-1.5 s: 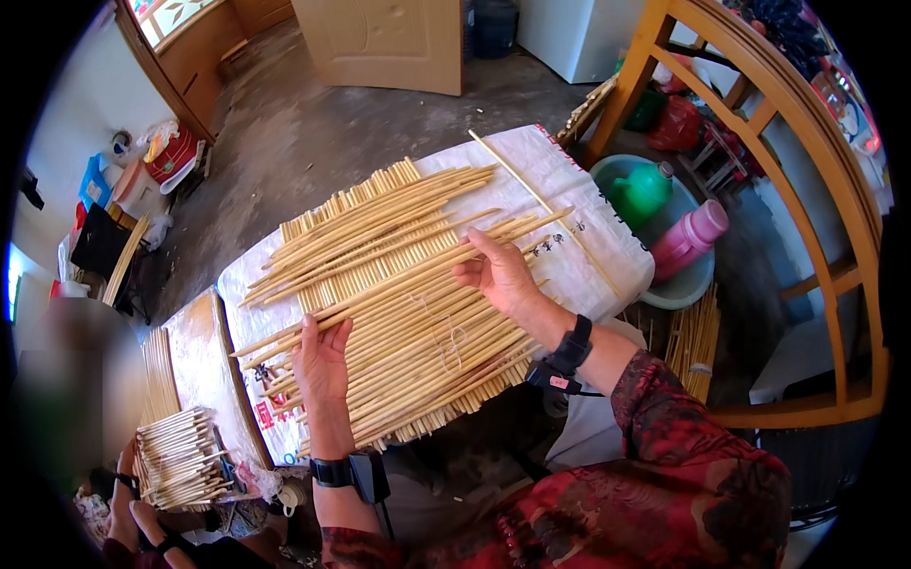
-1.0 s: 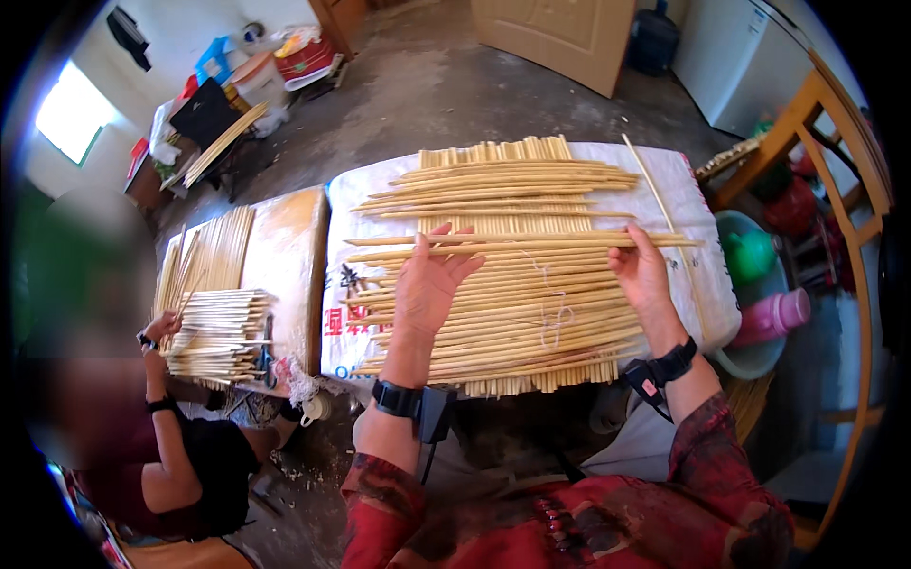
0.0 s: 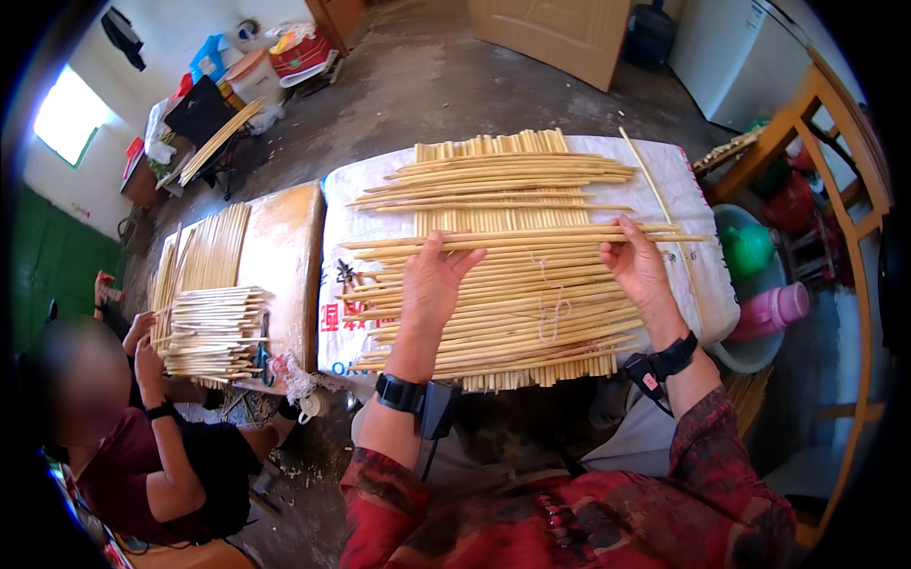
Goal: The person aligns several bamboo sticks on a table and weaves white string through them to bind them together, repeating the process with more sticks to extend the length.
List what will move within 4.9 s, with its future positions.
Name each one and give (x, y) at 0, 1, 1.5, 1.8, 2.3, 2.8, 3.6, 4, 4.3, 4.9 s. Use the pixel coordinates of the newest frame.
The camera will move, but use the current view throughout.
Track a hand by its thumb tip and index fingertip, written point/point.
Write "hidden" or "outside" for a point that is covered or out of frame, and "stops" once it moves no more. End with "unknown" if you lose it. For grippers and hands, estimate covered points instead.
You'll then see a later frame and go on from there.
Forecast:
small bunch of bamboo sticks: (524, 239) (542, 235) (528, 238) (528, 237) (531, 240) (514, 233) (516, 230) (516, 227) (523, 224) (531, 208)
left hand: (435, 235)/(450, 232) (444, 239)/(451, 240) (450, 241)/(457, 241) (450, 237)/(458, 238) (467, 237)/(476, 238) (498, 260)/(513, 275) (517, 306)/(516, 314) (515, 305)/(513, 308) (490, 272)/(487, 264) (488, 252)/(485, 239)
right hand: (624, 221)/(614, 222) (618, 223)/(604, 225) (621, 221)/(603, 225) (568, 265)/(568, 280) (539, 260)/(534, 233) (524, 242)/(515, 221) (504, 235)/(498, 222) (503, 231)/(497, 220) (513, 234)/(506, 221) (523, 213)/(517, 198)

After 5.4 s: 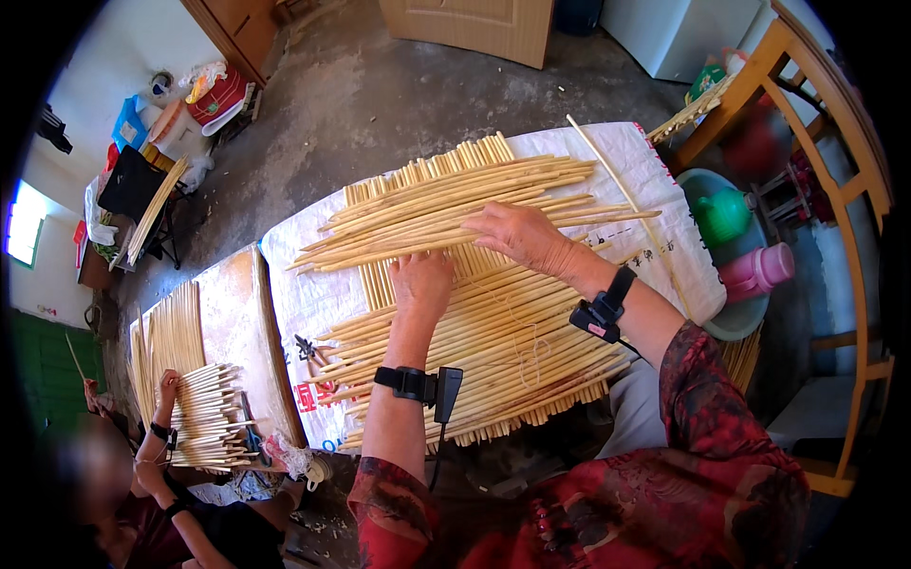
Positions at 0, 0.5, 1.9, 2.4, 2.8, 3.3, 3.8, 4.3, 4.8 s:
pair of bamboo sticks: hidden hidden hidden hidden (451, 289) (454, 282) (532, 329) (548, 391) (550, 426)
single bamboo stick: (450, 240) (455, 250) (449, 260) (442, 259) (454, 250) stops
left hand: (449, 261)/(437, 246) (463, 339)/(460, 333) (466, 343)/(461, 337) (470, 341)/(461, 336) (448, 326)/(440, 319) (430, 287)/(422, 278) (488, 371)/(487, 393) (513, 423)/(514, 439) (532, 459)/(537, 462)
right hand: (479, 244)/(470, 224) (467, 270)/(457, 254) (457, 280)/(448, 269) (457, 279)/(445, 264) (458, 280)/(447, 265) (459, 291)/(445, 276) (507, 370)/(492, 360) (560, 392)/(539, 387) (551, 415)/(533, 414)

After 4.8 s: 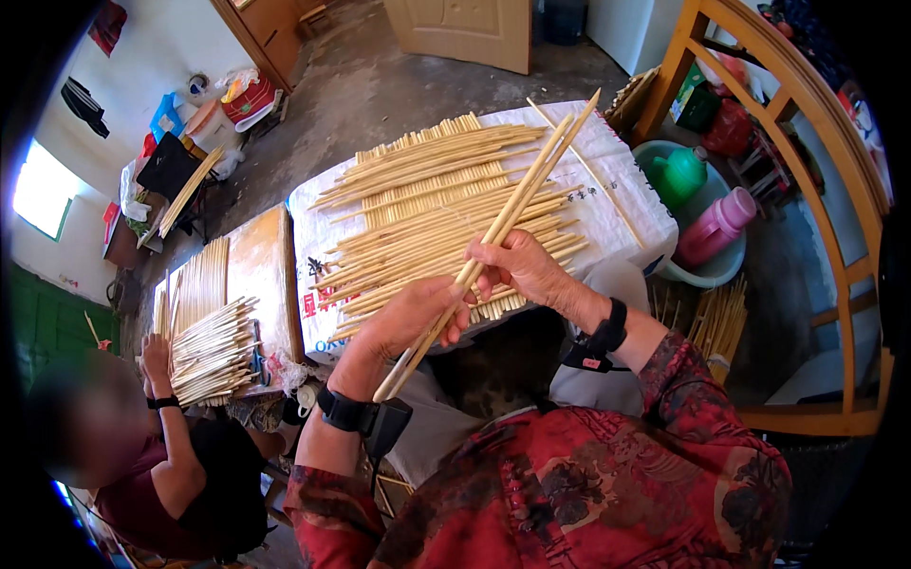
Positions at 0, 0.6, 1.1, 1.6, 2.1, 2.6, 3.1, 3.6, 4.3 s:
pair of bamboo sticks: (478, 262) (427, 215) (379, 213) (393, 212) (404, 210) (411, 208) (415, 207) (415, 209) (426, 220)
needle with white string: hidden (482, 256) (494, 261) (491, 238) (470, 253) stops
left hand: (463, 285)/(474, 303) (419, 236)/(432, 251) (380, 213)/(395, 221) (392, 215)/(404, 225) (401, 217)/(416, 226) (407, 216)/(423, 224) (411, 217)/(427, 224) (410, 218)/(427, 227) (426, 226)/(437, 237)
right hand: (476, 249)/(467, 257) (476, 216)/(472, 219) (470, 235)/(474, 233) (469, 263)/(473, 263) (429, 221)/(429, 218) (442, 221)/(431, 215) (446, 221)/(435, 217) (445, 222)/(436, 220) (450, 227)/(443, 221)

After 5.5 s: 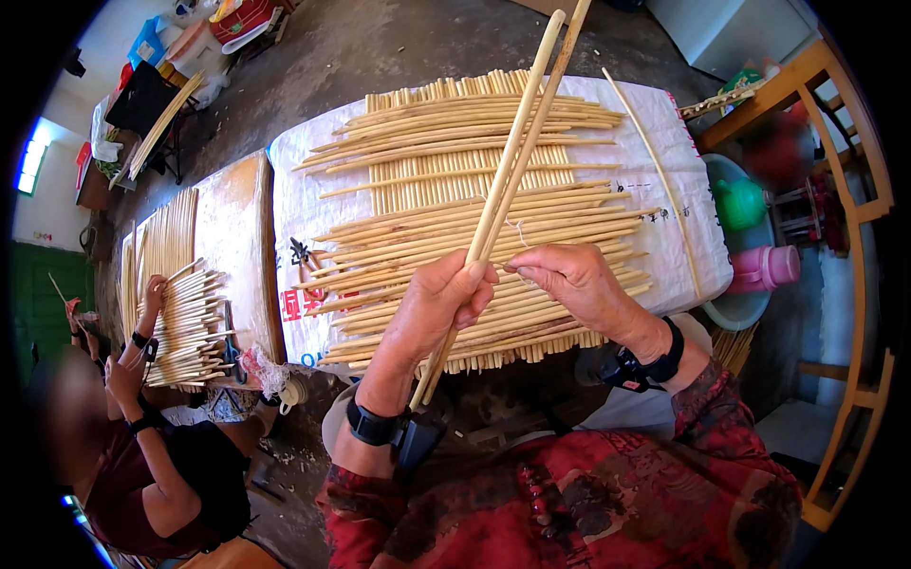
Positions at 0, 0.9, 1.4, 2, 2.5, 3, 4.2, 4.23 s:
pair of bamboo sticks: (478, 255) (495, 258) (506, 232) (488, 240) (490, 252) (512, 243) (469, 214) (471, 215)
needle with white string: (518, 259) (506, 257) (498, 228) (499, 235) (504, 251) (504, 235) (516, 269) (517, 270)
left hand: (481, 262)/(493, 280) (493, 266)/(501, 288) (497, 253)/(491, 265) (492, 248)/(496, 267) (496, 254)/(501, 275) (509, 257)/(507, 279) (476, 225)/(458, 229) (475, 223)/(456, 229)
right hand: (524, 273)/(515, 264) (508, 265)/(503, 264) (498, 229)/(501, 242) (516, 242)/(504, 243) (514, 249)/(505, 253) (506, 242)/(504, 250) (471, 220)/(485, 215) (470, 216)/(486, 212)

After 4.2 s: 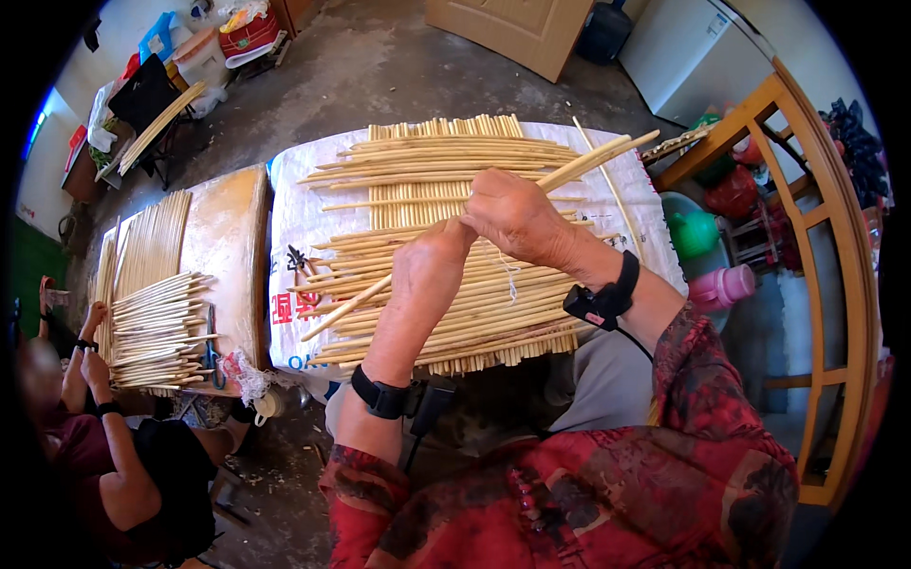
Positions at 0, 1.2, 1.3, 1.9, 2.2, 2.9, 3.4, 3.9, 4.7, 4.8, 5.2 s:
pair of bamboo sticks: (467, 223) (466, 236) (506, 291) (443, 221) (450, 216) (455, 217) (450, 220) (449, 223) (457, 219) (455, 219) (454, 227)
needle with white string: (505, 266) (490, 272) (475, 211) (543, 119) (483, 175) (470, 198) (471, 165) (464, 145) (466, 153) stops
left hand: (469, 232)/(451, 238) (476, 237)/(467, 243) (493, 278)/(485, 282) (445, 221)/(436, 226) (452, 216)/(441, 221) (456, 220)/(442, 223) (448, 223)/(438, 225) (450, 225)/(438, 226) (473, 247)/(466, 210) stops
right hand: (469, 221)/(482, 219) (465, 216)/(476, 217) (459, 168)/(470, 176) (590, 6)/(577, 14) (482, 167)/(482, 171) (474, 194)/(479, 192) (482, 136)/(476, 145) (480, 102)/(475, 108) (485, 107)/(478, 114) (483, 109)/(476, 116) (478, 114)/(470, 120)

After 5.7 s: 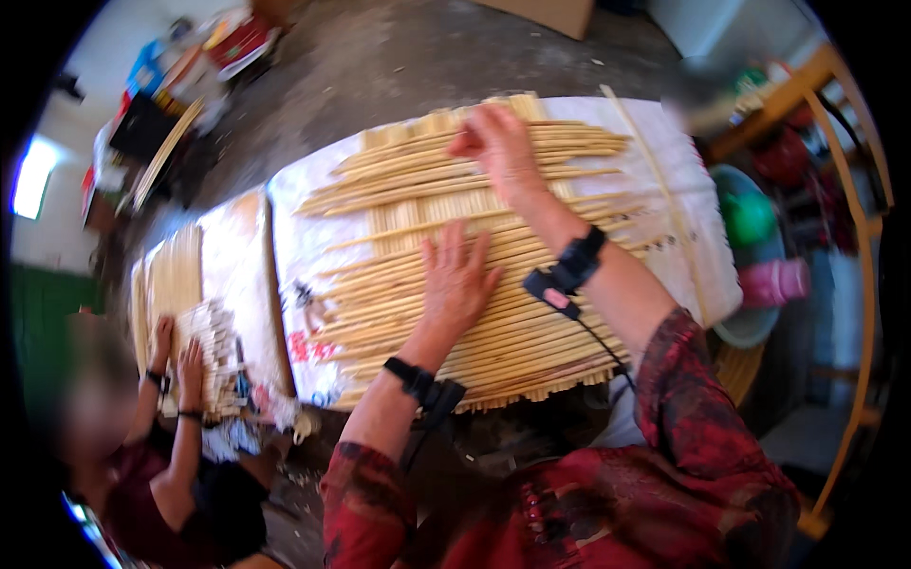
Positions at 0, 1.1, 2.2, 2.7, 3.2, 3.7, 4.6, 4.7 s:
needle with white string: hidden (493, 291) (495, 293) (493, 294) (530, 297) (479, 266) stops
left hand: (497, 270)/(484, 234) (482, 264)/(473, 230) (504, 266)/(492, 228) (494, 272)/(487, 231) (442, 309)/(444, 280) (484, 359)/(458, 318) (472, 357)/(449, 319) (463, 342)/(445, 309)
right hand: (472, 111)/(465, 118) (517, 359)/(521, 350) (507, 387)/(504, 379) (502, 371)/(506, 362) (582, 257)/(583, 252) (527, 305)/(532, 301) (513, 321)/(518, 314) (514, 318)/(518, 311)

